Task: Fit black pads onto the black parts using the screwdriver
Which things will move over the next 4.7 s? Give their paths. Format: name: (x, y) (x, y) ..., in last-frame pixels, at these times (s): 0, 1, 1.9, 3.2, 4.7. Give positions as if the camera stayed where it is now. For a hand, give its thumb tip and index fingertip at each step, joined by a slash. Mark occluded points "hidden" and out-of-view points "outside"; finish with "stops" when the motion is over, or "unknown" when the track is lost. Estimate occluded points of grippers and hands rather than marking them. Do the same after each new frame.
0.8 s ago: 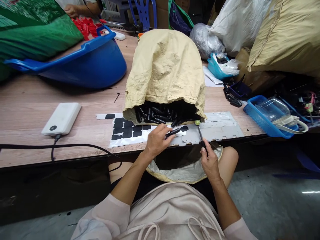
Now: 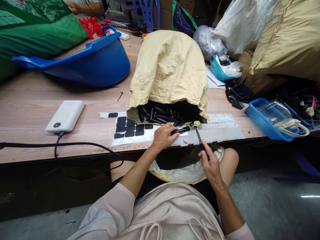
black plastic part: (179, 131) (180, 131) (171, 126) (179, 131) (182, 145)
left hand: (177, 133)/(178, 131) (177, 134)/(177, 131) (176, 131)/(176, 126) (177, 134)/(177, 131) (179, 147)/(180, 144)

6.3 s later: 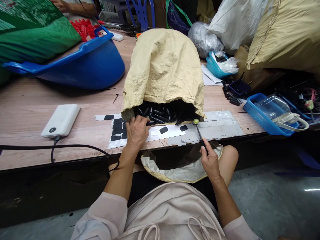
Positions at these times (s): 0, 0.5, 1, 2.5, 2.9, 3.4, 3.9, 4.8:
small hammer-like tool with green head: (199, 133) (199, 134) (200, 134) (190, 138) (200, 135) stops
black plastic part: (149, 123) (162, 127) (178, 129) stops
left hand: (149, 125)/(150, 122) (161, 129)/(162, 126) (176, 132)/(176, 128) (176, 132)/(177, 129) (175, 134)/(177, 129) (174, 135)/(176, 129) (176, 135)/(176, 130) (175, 127)/(176, 129)
right hand: (203, 147)/(202, 137) (203, 147)/(202, 138) (203, 147)/(202, 138) (195, 152)/(193, 141) (203, 149)/(202, 139) stops

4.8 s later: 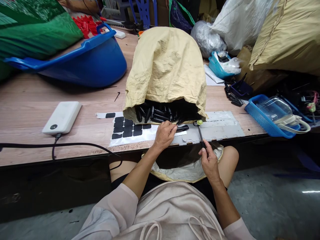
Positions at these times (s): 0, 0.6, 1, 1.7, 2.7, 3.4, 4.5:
black plastic part: (180, 129) (180, 129) (180, 129) (178, 131) (182, 147) hidden hidden
black plastic part: hidden hidden hidden hidden hidden (160, 121) (176, 131)
left hand: (176, 127)/(177, 128) (176, 132)/(178, 128) (177, 130)/(178, 128) (173, 131)/(176, 130) (179, 148)/(182, 146) (160, 125)/(163, 120) (176, 132)/(177, 130)

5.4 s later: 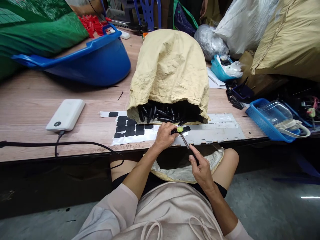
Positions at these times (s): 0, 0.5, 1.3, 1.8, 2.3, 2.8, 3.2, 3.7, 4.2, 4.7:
small hammer-like tool with green head: (186, 142) (201, 137) (200, 137) (200, 136) (200, 136) (197, 139) (191, 141) (190, 140) (200, 136) (200, 136)
black plastic part: hidden hidden (162, 120) (163, 121) (179, 132) (180, 130) (178, 130) (179, 130) (181, 129) (183, 137)
left hand: (177, 133)/(178, 130) (177, 132)/(179, 129) (179, 155)/(182, 153) (164, 123)/(165, 120) (179, 133)/(179, 130) (178, 133)/(178, 130) (178, 133)/(178, 130) (178, 133)/(178, 130) (177, 129)/(178, 129) (182, 137)/(182, 137)
right hand: (192, 156)/(190, 145) (202, 151)/(202, 141) (202, 151)/(202, 141) (202, 151)/(202, 141) (202, 151)/(202, 141) (200, 154)/(199, 143) (197, 156)/(195, 144) (193, 155)/(192, 143) (201, 150)/(202, 141) (201, 150)/(201, 141)

